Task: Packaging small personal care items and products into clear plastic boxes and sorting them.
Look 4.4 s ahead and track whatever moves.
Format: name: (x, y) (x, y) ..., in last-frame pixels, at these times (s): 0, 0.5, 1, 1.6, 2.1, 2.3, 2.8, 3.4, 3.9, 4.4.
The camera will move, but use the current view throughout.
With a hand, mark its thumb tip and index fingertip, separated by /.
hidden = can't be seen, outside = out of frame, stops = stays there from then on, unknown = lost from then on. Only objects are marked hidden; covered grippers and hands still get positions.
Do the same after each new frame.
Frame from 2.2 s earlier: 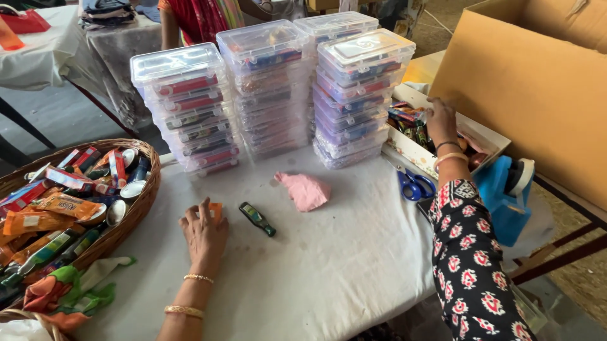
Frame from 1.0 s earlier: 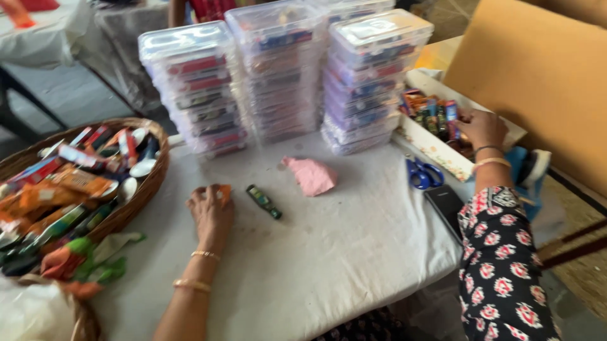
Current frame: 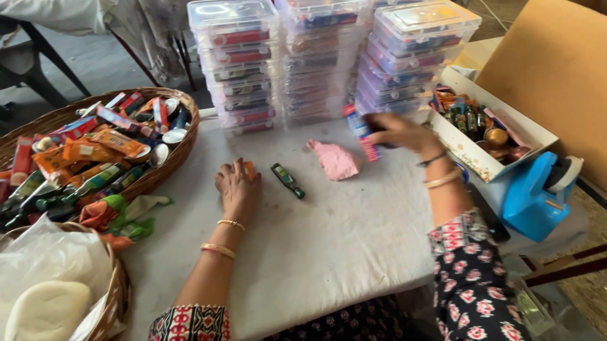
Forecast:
small orange soap packet: (248, 170) (246, 164) (263, 167) (271, 159) (237, 165) (235, 166) stops
small dark green bottle: (287, 181) (287, 181) (287, 181) (287, 181) (287, 181) (287, 181) (286, 180) (276, 178) (281, 172) (261, 166)
red and blue toothpaste box: (360, 133) (258, 156) stops
pink cloth: (334, 160) (333, 161) (305, 141) (273, 158) (277, 142) (279, 149) (294, 147) (277, 145) (281, 141) (287, 165)
left hand: (258, 176)/(240, 159) (258, 176)/(242, 149) (261, 162)/(253, 146) (274, 169)/(263, 145) (230, 154)/(222, 144) (239, 165)/(232, 146) (281, 184)/(286, 166) (275, 166)/(277, 170) (271, 160)/(279, 160) (257, 169)/(260, 159)
right hand: (368, 140)/(361, 132) (315, 148)/(314, 140) (309, 133)/(304, 126) (283, 154)/(264, 154) (286, 151)/(284, 147) (291, 158)/(287, 149) (298, 146)/(295, 142) (287, 154)/(281, 152) (291, 143)/(284, 131) (284, 171)/(281, 153)

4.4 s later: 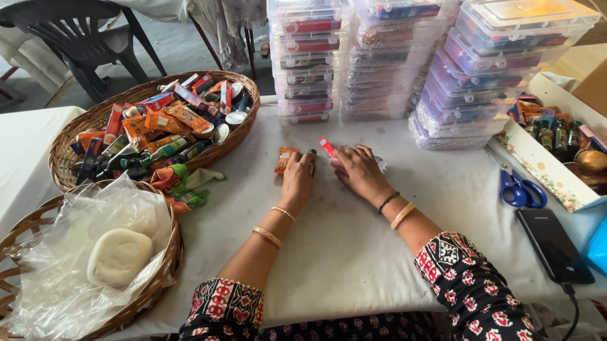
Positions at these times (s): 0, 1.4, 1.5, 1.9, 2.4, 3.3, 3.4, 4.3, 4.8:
small dark green bottle: (311, 162) (299, 169) stops
red and blue toothpaste box: (329, 150) (329, 150) (331, 176) (319, 161) (311, 159) stops
pink cloth: (340, 164) (354, 156) (356, 149) (362, 149) (379, 139) (388, 151) stops
white rounded stone: (120, 258) (120, 258) (120, 258) (120, 258) (120, 258) (120, 258) (120, 258) (110, 248) (120, 206)
left hand: (309, 164)/(314, 155) (322, 167)/(321, 147) (331, 173)/(328, 152) (322, 181)/(323, 160) (325, 181)/(317, 150) (130, 224)/(123, 214) (71, 233)/(60, 225) (82, 253)/(61, 229) (65, 241)/(27, 243)
right hand: (336, 170)/(336, 151) (349, 158)/(357, 154) (353, 152)/(357, 147) (357, 150)/(358, 143) (369, 148)/(376, 138) (370, 128)/(376, 120) (359, 124)/(363, 120) (132, 267)/(98, 234) (127, 207)/(117, 183)

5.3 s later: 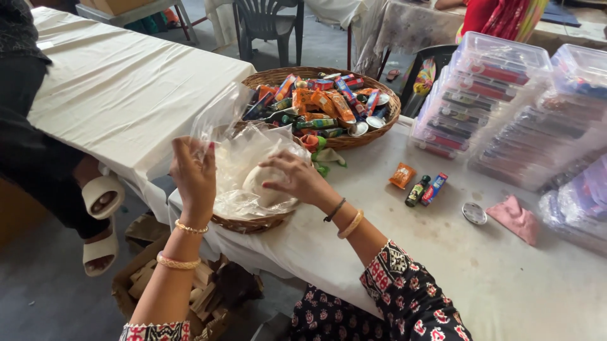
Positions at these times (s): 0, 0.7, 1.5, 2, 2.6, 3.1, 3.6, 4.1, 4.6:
small orange soap packet: (402, 175) (402, 175) (402, 175) (402, 175) (402, 175) (402, 175) (402, 175) (417, 197) (468, 209)
red and blue toothpaste box: (434, 189) (434, 189) (434, 189) (434, 189) (434, 189) (434, 189) (434, 189) (434, 189) (481, 220)
small clear plastic bag: (221, 116) (443, 176) (448, 200) (450, 196) (441, 213) (446, 211) (403, 160) (409, 169) (424, 199)
left hand: (212, 144)/(196, 147) (419, 189)/(410, 172) (427, 181)/(420, 187) (422, 182)/(420, 178) (426, 182)/(427, 174) (425, 239)/(469, 204) (393, 185)/(401, 135) (396, 193)/(404, 145) (404, 220)/(426, 178)
right hand: (264, 186)/(262, 166) (500, 192)/(488, 172) (483, 200)/(494, 203) (473, 207)/(482, 202) (448, 224)/(431, 202) (475, 212)/(439, 206) (445, 196)/(442, 191) (404, 207)/(406, 194) (482, 203)/(489, 196)

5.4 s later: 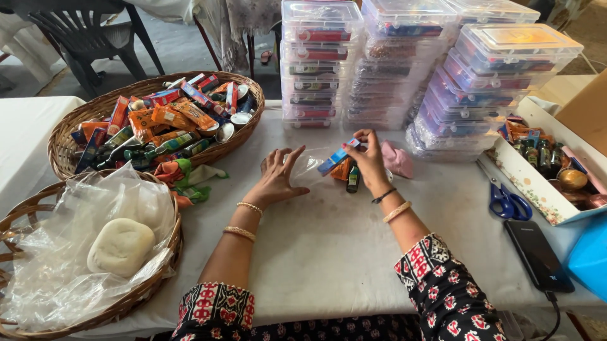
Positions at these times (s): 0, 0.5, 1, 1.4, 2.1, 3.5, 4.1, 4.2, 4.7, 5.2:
small dark green bottle: (354, 176) (354, 176) (354, 176) (354, 176) (354, 176) (354, 176) (354, 176) (351, 174) (350, 155) (295, 167)
red and blue toothpaste box: (339, 156) (316, 156) (305, 176) (302, 178) (292, 190) stops
small clear plastic bag: (311, 168) (313, 167) (307, 169) (302, 174) (300, 177) (300, 174) (298, 174) stops
left hand: (308, 194)/(303, 148) (310, 195)/(302, 147) (301, 168)/(296, 144) (286, 153)/(288, 149) (283, 162)/(282, 152) (281, 159)/(279, 156) (278, 157)/(276, 154) (274, 155)/(271, 153) (268, 157)/(262, 155) (268, 157)/(267, 154)
right hand: (343, 146)/(354, 136) (334, 151)/(337, 147) (326, 165)/(319, 160) (323, 164)/(322, 166) (311, 192)/(308, 171) (349, 146)/(351, 147) (341, 155)/(346, 143) (350, 153)/(352, 144) (355, 146)/(356, 131) (321, 155)/(320, 152)

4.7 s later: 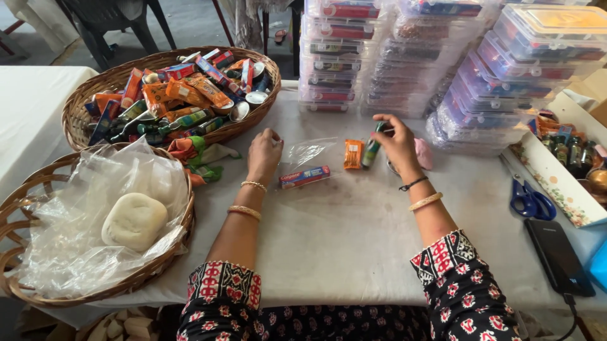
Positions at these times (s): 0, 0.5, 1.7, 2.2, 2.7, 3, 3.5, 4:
small orange soap packet: (354, 154) (354, 154) (345, 151) (345, 157) (332, 165) (348, 165) (333, 155) (319, 154)
small dark green bottle: (374, 144) (311, 154) (299, 165) stops
right hand: (372, 135)/(374, 119) (336, 143)/(335, 139) (342, 157)/(346, 137) (349, 164)/(346, 146) (335, 164)/(337, 152) (351, 162)/(351, 153) (338, 150)/(343, 141) (330, 152)/(340, 142)

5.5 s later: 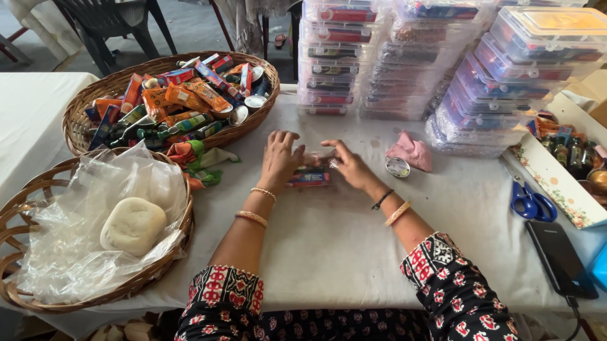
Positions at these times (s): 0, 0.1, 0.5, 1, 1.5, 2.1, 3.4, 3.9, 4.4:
small round purple jar: (397, 167) (397, 167) (394, 165) (371, 165) (354, 163) (330, 155) (321, 159) (321, 159) hidden
small clear plastic bag: (311, 168) (307, 167) (306, 165) (306, 166) (307, 166) (308, 166) (309, 166) (316, 168) (320, 157)
left hand: (300, 146)/(296, 137) (302, 153)/(298, 143) (290, 141)/(285, 136) (286, 143)/(281, 138) (286, 145)/(280, 140) (287, 146)/(282, 140) (289, 147)/(285, 142) (312, 155)/(302, 138) (345, 187)/(346, 152)
right hand: (333, 160)/(326, 144) (354, 143)/(352, 136) (384, 171)/(390, 156) (360, 168)/(364, 155) (350, 175)/(353, 154) (331, 166)/(334, 146) (328, 164)/(336, 137) (337, 160)/(337, 150) (355, 147)/(353, 143)

